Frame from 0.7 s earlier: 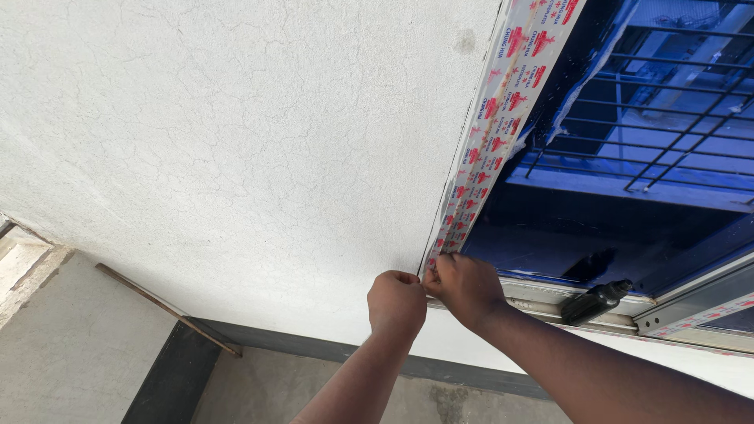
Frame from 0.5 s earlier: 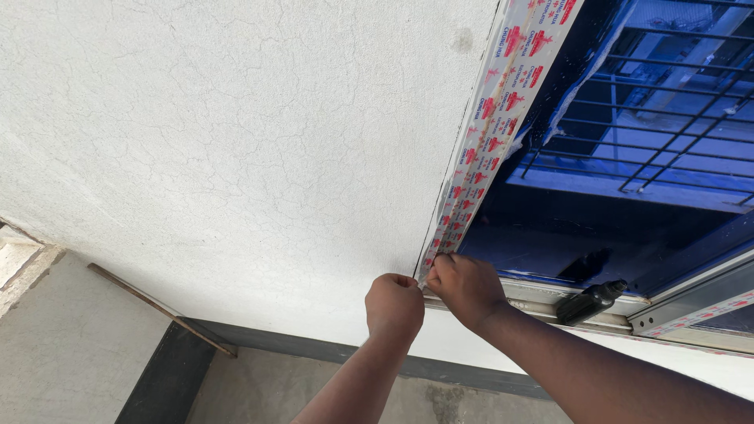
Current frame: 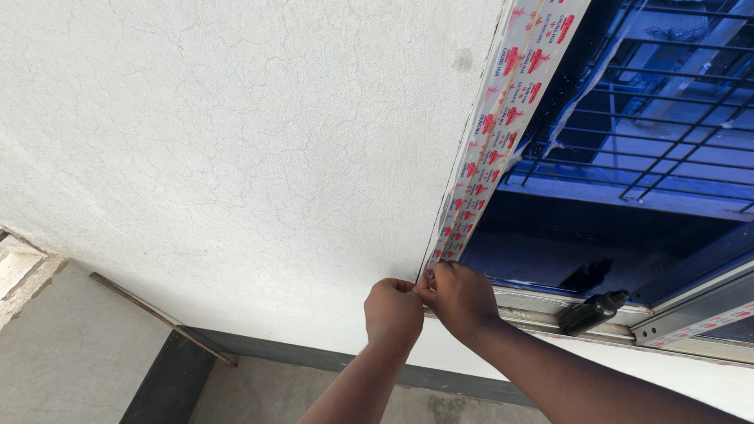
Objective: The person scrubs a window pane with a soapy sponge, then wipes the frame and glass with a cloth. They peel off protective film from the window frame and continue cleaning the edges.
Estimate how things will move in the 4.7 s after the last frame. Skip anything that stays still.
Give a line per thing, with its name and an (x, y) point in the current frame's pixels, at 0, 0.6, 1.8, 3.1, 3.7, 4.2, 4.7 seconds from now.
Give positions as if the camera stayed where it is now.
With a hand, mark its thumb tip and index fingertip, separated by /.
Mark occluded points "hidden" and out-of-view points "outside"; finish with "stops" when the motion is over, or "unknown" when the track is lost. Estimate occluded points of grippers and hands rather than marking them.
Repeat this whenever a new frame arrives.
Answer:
strip of red-and-white printed protective film: (428, 279) (425, 278) (465, 312) (482, 312) (479, 314) (438, 289) (435, 285)
left hand: (414, 292)/(412, 294) (415, 292)/(416, 290) (426, 277)/(428, 283) (431, 278)/(420, 279) (449, 277)/(449, 286) (413, 304)/(413, 307) (406, 308)/(405, 310)
right hand: (420, 280)/(439, 286) (435, 279)/(443, 283) (464, 311)/(463, 306) (480, 315)/(480, 314) (480, 313)/(480, 313) (422, 283)/(424, 276) (424, 268)/(420, 276)

